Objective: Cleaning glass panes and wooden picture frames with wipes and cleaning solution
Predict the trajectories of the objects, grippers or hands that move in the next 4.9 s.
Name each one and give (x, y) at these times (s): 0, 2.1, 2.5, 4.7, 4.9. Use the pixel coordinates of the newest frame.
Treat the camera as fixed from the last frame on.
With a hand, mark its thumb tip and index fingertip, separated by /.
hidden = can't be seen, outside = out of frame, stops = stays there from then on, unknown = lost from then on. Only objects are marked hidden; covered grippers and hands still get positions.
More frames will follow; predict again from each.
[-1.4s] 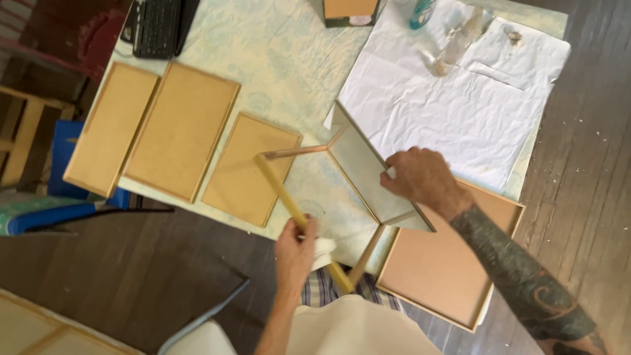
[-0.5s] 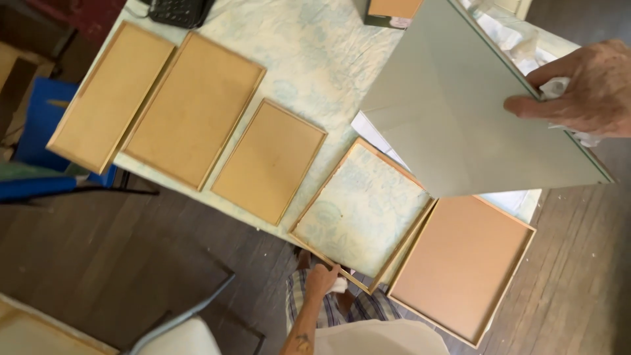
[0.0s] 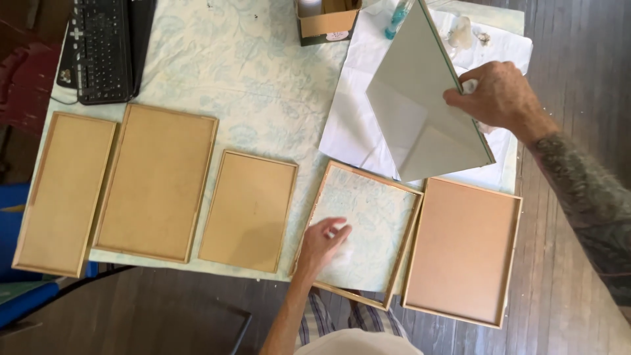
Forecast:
clear glass pane: (424, 99) (340, 123) (322, 120) (618, 167) (613, 143)
brown backing board: (424, 99) hidden (188, 173) (212, 172) (212, 172)
folded white wipe: (338, 251) (359, 148) (347, 151) outside (616, 120)
crumpled clean white wipe: (471, 89) hidden (213, 193) hidden hidden
left hand: (350, 230)/(347, 223) (350, 132)/(345, 134) (333, 140)/(329, 133) outside outside/(617, 103)

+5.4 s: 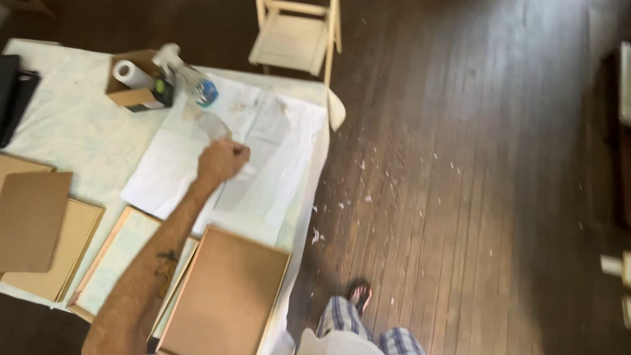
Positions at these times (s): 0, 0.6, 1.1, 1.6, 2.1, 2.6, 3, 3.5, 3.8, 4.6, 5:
clear glass pane: (246, 153) (265, 149) (269, 155) (267, 154) (265, 137) (257, 137) (252, 128) (261, 123) (266, 125) (285, 124) (293, 141)
folded white wipe: (245, 170) hidden hidden hidden hidden hidden hidden (317, 139) (313, 136) (306, 134) (320, 146)
crumpled clean white wipe: hidden (496, 95) (312, 20) (281, 117) (280, 96) (267, 93) (264, 96) (265, 91) (271, 92) (323, 114) (297, 90)
left hand: (248, 150)/(247, 149) (265, 159)/(262, 169) (268, 161)/(268, 171) (271, 168)/(274, 173) (268, 154)/(273, 151) (257, 150)/(265, 150) (250, 131)/(251, 137) (315, 134)/(317, 152) (307, 138)/(315, 147) (310, 136)/(310, 146) (324, 154)/(323, 158)

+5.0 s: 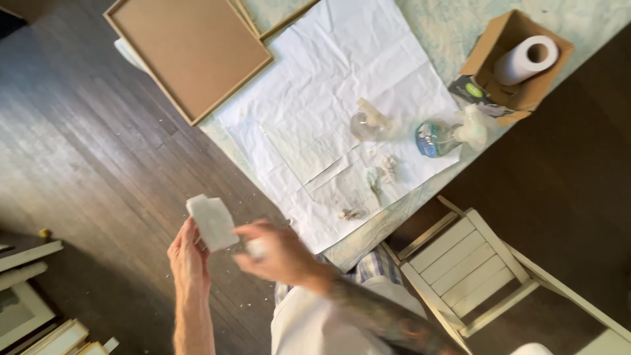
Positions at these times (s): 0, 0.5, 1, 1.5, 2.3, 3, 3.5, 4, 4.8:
clear glass pane: (251, 197) (255, 198) (239, 197) (229, 208) (225, 210) (224, 201) (200, 193) (185, 192) (186, 196)
folded white wipe: (213, 222) (213, 222) (210, 225) (202, 230) (199, 230) (210, 225) (196, 220) (193, 223) (191, 231)
crumpled clean white wipe: (256, 248) (416, 180) hidden hidden hidden hidden (363, 194) (135, 141) (136, 175)
clear spray bottle: (370, 121) (370, 121) (367, 120) (337, 161) (314, 201) (367, 130) (380, 135) stops
left hand: (189, 221)/(198, 215) (189, 222)/(197, 217) (173, 229)/(200, 215) (155, 237)/(193, 222) (154, 238)/(192, 223) (199, 231)/(206, 221) (189, 226)/(202, 219) (184, 230)/(197, 222) (182, 238)/(195, 231)
right hand: (248, 253)/(241, 226) (409, 174)/(404, 177) (356, 123)/(361, 97) (313, 171)/(312, 163) (271, 204)/(276, 203) (332, 127)/(336, 118) (347, 205)/(350, 201) (142, 167)/(139, 167) (145, 198)/(141, 181)

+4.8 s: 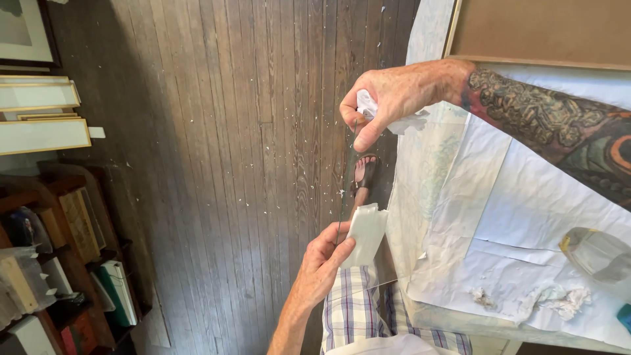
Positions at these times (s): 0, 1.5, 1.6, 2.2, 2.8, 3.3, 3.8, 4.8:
clear glass pane: (414, 202) (410, 200) (409, 200) (410, 205) (427, 238) (437, 252) (420, 236) (423, 252)
folded white wipe: (365, 235) (363, 234) (364, 233) (363, 231) (375, 249) (382, 260) (370, 241) (378, 257)
crumpled clean white wipe: (373, 106) (369, 108) (369, 108) (454, 82) outside hidden hidden hidden
clear spray bottle: (596, 254) (596, 254) (596, 254) (596, 254) (596, 254) (608, 237) (520, 278) outside
left hand: (352, 240)/(364, 231) (350, 237)/(362, 229) (350, 237)/(361, 227) (343, 235)/(358, 225) (332, 239)/(363, 237) (343, 246)/(373, 249) (323, 229)/(354, 227) (309, 247)/(364, 240)
right hand: (356, 151)/(372, 123) (351, 148)/(367, 123) (351, 148)/(368, 123) (414, 49)/(422, 54) (574, 348)/(625, 353) outside (560, 341)/(572, 336) outside

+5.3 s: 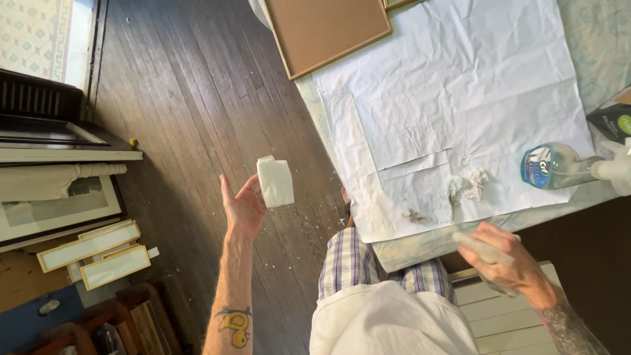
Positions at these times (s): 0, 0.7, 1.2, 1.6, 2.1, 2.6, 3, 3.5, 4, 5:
clear glass pane: (301, 173) (316, 166) (303, 156) (295, 155) (285, 152) (295, 153) (299, 157) stops
crumpled stained wipe: (477, 183) (477, 183) (495, 185) (361, 99) (342, 101) (340, 113) (210, 157) (301, 142) (373, 147) (284, 198)
clear spray bottle: (485, 256) (491, 111) (484, 121) stops
right hand: (466, 247)/(466, 248) (470, 127)/(505, 100) (485, 180)/(489, 172) (362, 102)/(360, 93) (334, 100)/(332, 92) (327, 114)/(326, 112) (225, 155)/(215, 149) (304, 144)/(303, 140) (357, 152)/(359, 147) (296, 209)/(288, 201)

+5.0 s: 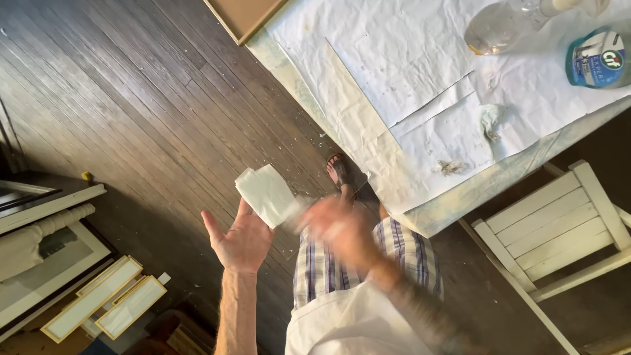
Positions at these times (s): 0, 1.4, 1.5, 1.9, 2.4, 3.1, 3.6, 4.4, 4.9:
crumpled clean white wipe: hidden (442, 208) (505, 180) (537, 193) (407, 122) (397, 128) (253, 276) (368, 101) (354, 79)
crumpled stained wipe: (296, 214) (422, 167) (496, 127) (531, 95) stops
right hand: (316, 224)/(304, 220) (429, 177)/(429, 168) (499, 137)/(501, 132) (565, 164)/(557, 157) (387, 125)/(401, 114) (397, 140)/(397, 123) (279, 271)/(271, 265) (366, 118)/(362, 109) (353, 95)/(348, 89)

